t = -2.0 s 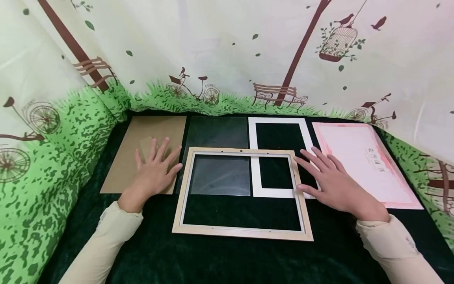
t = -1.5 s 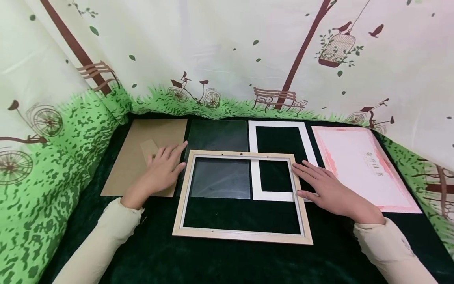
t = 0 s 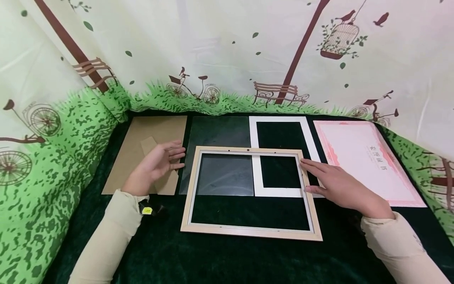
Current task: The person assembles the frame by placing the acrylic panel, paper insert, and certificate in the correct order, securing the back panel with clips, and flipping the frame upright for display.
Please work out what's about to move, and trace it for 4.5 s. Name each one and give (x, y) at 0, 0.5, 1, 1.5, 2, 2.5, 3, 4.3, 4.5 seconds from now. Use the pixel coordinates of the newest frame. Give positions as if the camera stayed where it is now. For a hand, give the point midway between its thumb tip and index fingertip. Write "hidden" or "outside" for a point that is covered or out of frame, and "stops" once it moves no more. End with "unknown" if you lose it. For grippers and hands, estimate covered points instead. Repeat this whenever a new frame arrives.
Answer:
clear acrylic sheet: (219, 153) (219, 153) (219, 153) (218, 153) (215, 153) (203, 154) (190, 154) (146, 150) (141, 150)
left hand: (181, 144) (183, 144) (180, 140) (185, 145) (184, 145) (180, 140) (165, 133) (111, 119) (105, 118)
right hand: (305, 178) (258, 149) (251, 154) (249, 152) (259, 150) (259, 148) (259, 146) (259, 151) (259, 151)

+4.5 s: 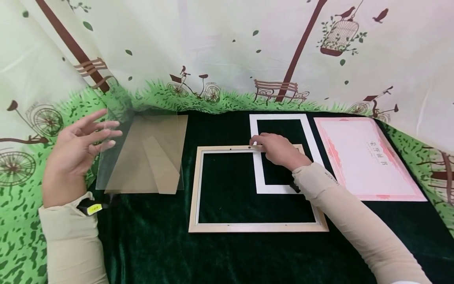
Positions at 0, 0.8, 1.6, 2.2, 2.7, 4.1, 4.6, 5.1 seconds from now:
clear acrylic sheet: (144, 149) (145, 152) (216, 159) (243, 158) (243, 158) (237, 155) (243, 158) (244, 157)
left hand: (107, 117) (101, 129) (180, 146) (207, 149) (208, 150) (196, 139) (184, 132) (188, 134)
right hand: (260, 148) (276, 157) (295, 163) (288, 165) (288, 165) (296, 159) (299, 160) (302, 156)

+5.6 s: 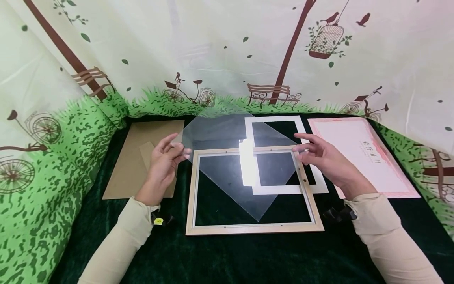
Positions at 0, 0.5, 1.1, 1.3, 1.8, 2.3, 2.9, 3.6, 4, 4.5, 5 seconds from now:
clear acrylic sheet: (238, 155) (240, 153) (242, 153) (243, 156) (245, 159) (247, 163) (248, 164) (241, 162) (241, 158) (247, 166) (249, 182)
left hand: (181, 139) (183, 140) (186, 144) (191, 150) (195, 151) (197, 149) (197, 149) (192, 146) (191, 147) (197, 155) (199, 174)
right hand: (301, 144) (305, 143) (308, 140) (310, 138) (311, 137) (310, 139) (311, 138) (304, 142) (300, 144) (303, 148) (305, 162)

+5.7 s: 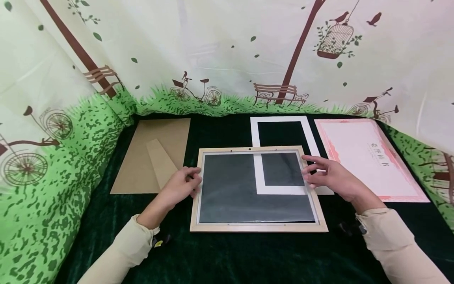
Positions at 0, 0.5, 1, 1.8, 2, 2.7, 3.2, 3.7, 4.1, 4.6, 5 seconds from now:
wooden picture frame: (255, 186) (255, 186) (254, 187) (254, 185) (254, 182) (254, 180) (254, 175) (254, 172) (250, 171) (244, 169) (243, 169)
clear acrylic sheet: (254, 185) (255, 186) (254, 187) (254, 185) (254, 182) (254, 180) (254, 175) (254, 172) (250, 171) (244, 169) (243, 169)
left hand: (203, 175) (203, 176) (206, 182) (204, 171) (205, 163) (205, 185) (203, 177) (203, 181) (203, 179) (201, 171) (202, 172)
right hand: (308, 166) (308, 168) (306, 171) (308, 171) (309, 169) (312, 162) (315, 159) (313, 161) (312, 167) (306, 178) (299, 178)

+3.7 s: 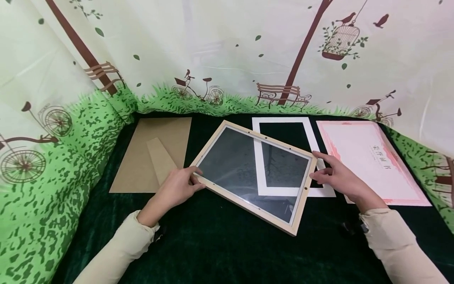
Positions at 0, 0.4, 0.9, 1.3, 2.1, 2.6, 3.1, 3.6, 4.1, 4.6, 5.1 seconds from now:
wooden picture frame: (256, 173) (252, 171) (247, 170) (245, 170) (242, 167) (241, 165) (241, 165) (248, 166) stops
clear acrylic sheet: (256, 173) (252, 171) (247, 170) (245, 170) (242, 167) (241, 165) (241, 165) (248, 166) stops
left hand: (204, 181) (204, 180) (202, 171) (203, 172) (209, 166) (207, 168) (206, 168) (212, 169) stops
right hand: (316, 163) (314, 169) (308, 179) (302, 180) (290, 188) (287, 189) (318, 170) (328, 169) (329, 169) (329, 163) (330, 154)

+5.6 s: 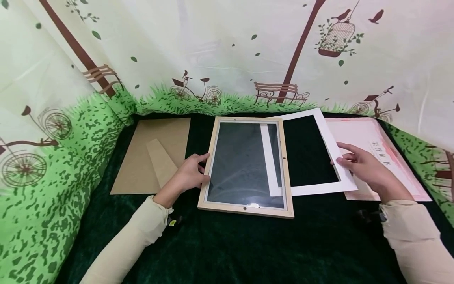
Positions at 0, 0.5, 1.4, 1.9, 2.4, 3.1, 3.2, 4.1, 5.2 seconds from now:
white paper mat border: (302, 153) (304, 153) (314, 153) (331, 146) (325, 142) (298, 154) (295, 154) (267, 157) (251, 156)
right hand: (342, 151) (345, 149) (355, 146) (379, 140) (371, 140) (341, 145) (338, 146) (309, 150) (290, 159)

